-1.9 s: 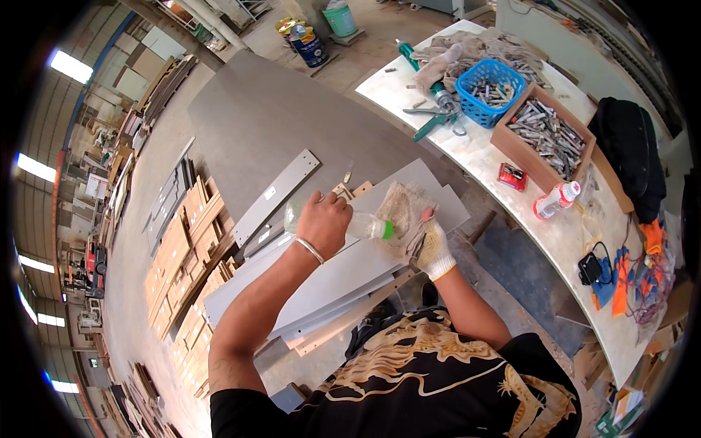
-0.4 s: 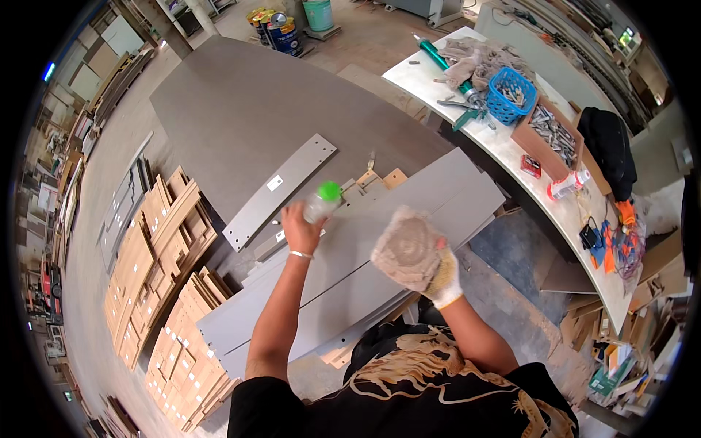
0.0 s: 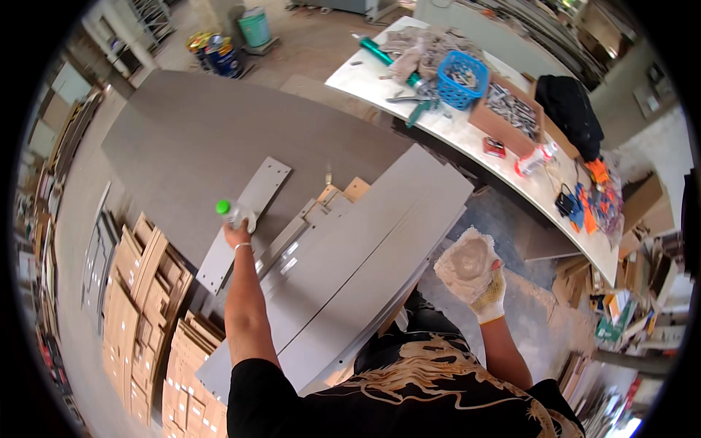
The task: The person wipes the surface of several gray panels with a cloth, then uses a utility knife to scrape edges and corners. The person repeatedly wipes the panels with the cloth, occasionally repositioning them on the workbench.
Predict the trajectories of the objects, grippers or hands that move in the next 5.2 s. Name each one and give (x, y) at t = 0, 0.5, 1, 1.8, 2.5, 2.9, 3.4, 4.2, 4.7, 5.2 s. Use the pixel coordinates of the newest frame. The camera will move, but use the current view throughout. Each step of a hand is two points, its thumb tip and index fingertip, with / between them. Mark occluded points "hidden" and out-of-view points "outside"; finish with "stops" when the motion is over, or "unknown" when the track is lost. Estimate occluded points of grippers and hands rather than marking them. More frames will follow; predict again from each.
beige wiping cloth: (467, 265) (362, 262) (414, 203) (391, 224) (397, 174) (418, 155) (357, 208) (467, 181) (397, 235) (423, 199)
left hand: (242, 217)/(227, 217) (318, 284)/(296, 269) (314, 292)/(292, 279) (312, 293)/(288, 281) (316, 295)/(296, 281) unknown
right hand: (503, 257)/(478, 243) (363, 287)/(352, 264) (425, 191)/(432, 176) (390, 238)/(389, 221) (396, 179)/(399, 162) (393, 177)/(397, 169) (358, 225)/(354, 218) (456, 196)/(461, 180) (397, 242)/(389, 232) (398, 223)/(396, 205)

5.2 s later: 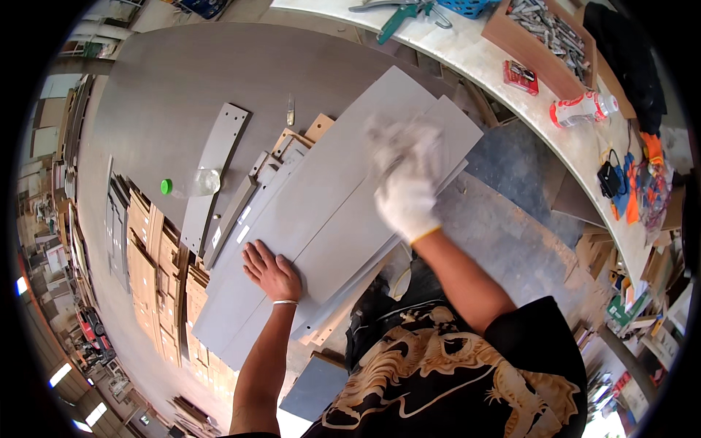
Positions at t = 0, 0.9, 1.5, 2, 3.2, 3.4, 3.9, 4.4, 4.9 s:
beige wiping cloth: (404, 146) (424, 133) (332, 217) (351, 256) (419, 172) (333, 224) (406, 145) (331, 236) (334, 139)
right hand: (365, 180)/(364, 155) (378, 180)/(383, 168) (337, 223)/(336, 202) (354, 273)/(347, 253) (403, 209)/(405, 185) (337, 249)/(331, 231) (379, 206)/(375, 188) (335, 257)/(330, 234) (325, 178)/(330, 161)

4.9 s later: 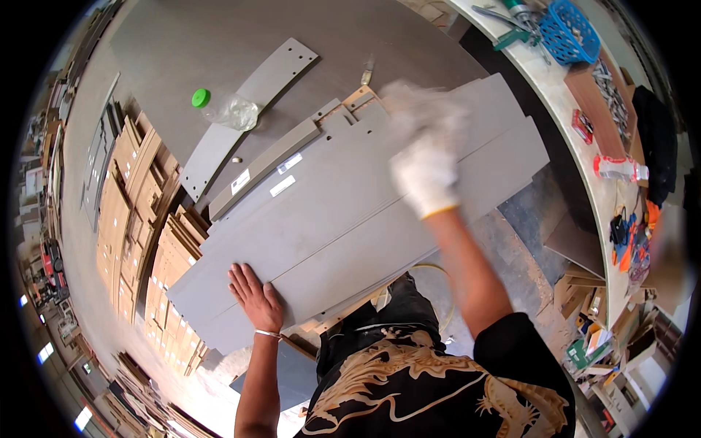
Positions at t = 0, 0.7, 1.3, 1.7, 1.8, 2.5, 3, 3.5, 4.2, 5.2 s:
beige wiping cloth: (423, 115) (247, 239) (232, 239) (196, 304) (214, 315) (200, 288) (223, 253) (204, 267) (192, 298) (227, 309)
left hand: (265, 281)/(242, 263) (278, 280)/(261, 261) (299, 273)/(290, 256) (297, 271)/(285, 250) (291, 270)/(271, 248) (305, 263)/(280, 240) (309, 268)/(291, 241) (296, 262)/(273, 239) (299, 257)/(277, 235) (307, 248)/(282, 226)
right hand: (401, 151)/(407, 136) (265, 266)/(251, 243) (255, 262)/(233, 238) (218, 323)/(204, 311) (224, 325)/(209, 314) (217, 309)/(203, 298) (243, 273)/(222, 258) (220, 285)/(202, 271) (213, 316)/(201, 308) (248, 324)/(228, 318)

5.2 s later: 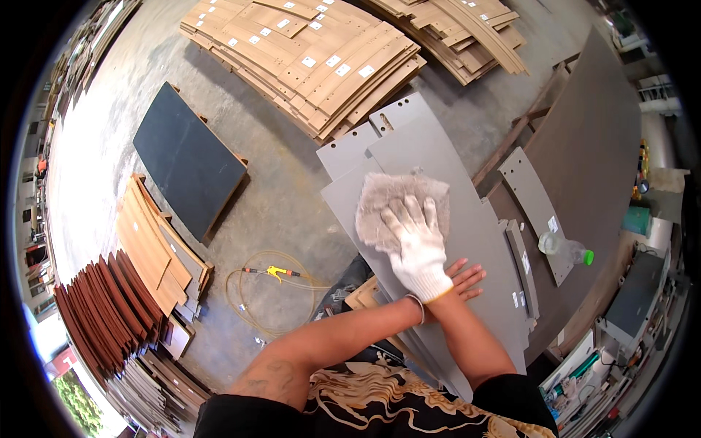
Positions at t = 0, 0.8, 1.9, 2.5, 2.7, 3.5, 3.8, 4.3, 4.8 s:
clear plastic bottle with green cap: (565, 249) (565, 249) (565, 249) (554, 318) (562, 326) (526, 275) (539, 183) (553, 189) (553, 189)
beige wiping cloth: (401, 209) (395, 187) (485, 367) (484, 356) (495, 351) (491, 315) (476, 314) (420, 393) (473, 346)
long gray panel: (402, 276) (402, 276) (402, 276) (402, 276) (402, 276) (402, 276) (402, 276) (402, 276) (417, 292)
long gray panel: (458, 241) (458, 241) (458, 241) (458, 241) (458, 241) (458, 241) (458, 241) (458, 241) (463, 270)
left hand: (462, 309)/(481, 286) (460, 305)/(479, 285) (538, 242)/(554, 212) (550, 301)/(558, 308) (559, 308)/(562, 314) (513, 241)/(525, 247) (519, 185)/(534, 170) (494, 191)/(513, 182) (352, 162)/(384, 151)
right hand: (378, 237)/(383, 204) (367, 214)/(374, 181) (479, 390)/(481, 369) (483, 378)/(489, 358) (494, 371)/(501, 348) (502, 341)/(506, 310) (481, 356)/(485, 322) (417, 405)/(421, 391) (441, 313)/(454, 313)

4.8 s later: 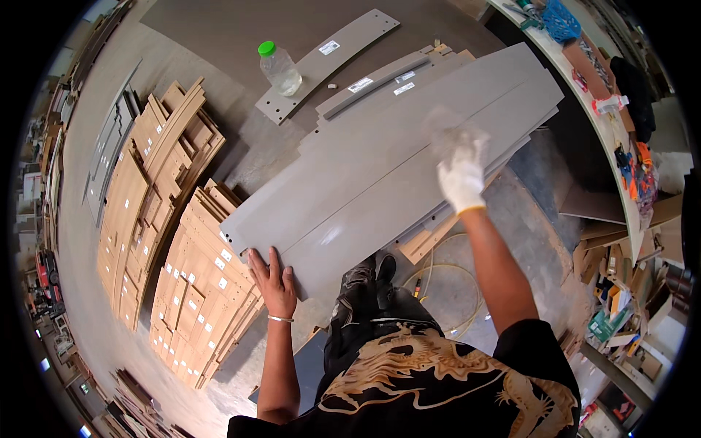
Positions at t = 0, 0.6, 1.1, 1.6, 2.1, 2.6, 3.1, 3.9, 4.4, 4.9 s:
beige wiping cloth: (453, 134) (316, 236) (333, 226) (391, 180) (336, 215) (294, 256) (307, 233) (291, 243) (305, 282) (296, 282)
left hand: (283, 271)/(269, 248) (282, 269)/(260, 247) (286, 274)/(262, 251) (274, 285)/(249, 264) (272, 285)/(246, 265) (284, 281)/(260, 257) (297, 274)/(262, 248) (294, 273)/(268, 246) (337, 227)/(339, 172) (330, 229)/(331, 167)
right hand: (415, 176)/(418, 160) (327, 239)/(329, 216) (339, 242)/(338, 214) (426, 156)/(432, 137) (344, 232)/(339, 210) (309, 269)/(305, 246) (302, 257)/(299, 231) (306, 272)/(295, 245) (306, 311)/(292, 286) (292, 298)/(285, 278)

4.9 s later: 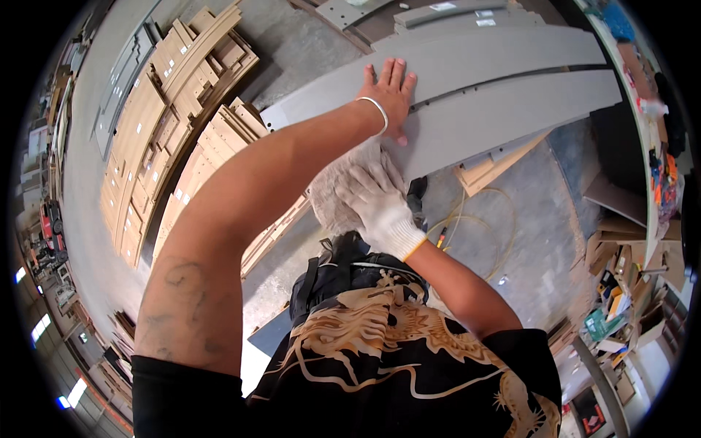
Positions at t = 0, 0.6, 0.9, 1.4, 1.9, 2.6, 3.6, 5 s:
beige wiping cloth: (350, 191) (328, 168) (335, 166) (345, 187) (366, 201) (325, 151) (348, 101) (383, 175)
left hand: (398, 138)/(410, 73) (395, 133)/(410, 73) (396, 133)/(409, 71) (399, 129)/(408, 72) (407, 116)/(409, 73) (440, 133)/(434, 100) (438, 124)/(429, 95) (381, 131)/(401, 99)
right hand: (342, 210)/(339, 184) (321, 186)/(316, 164) (330, 190)/(319, 164) (346, 212)/(337, 192) (360, 228)/(349, 201) (344, 182)/(327, 157) (338, 155)/(335, 119) (394, 195)/(393, 169)

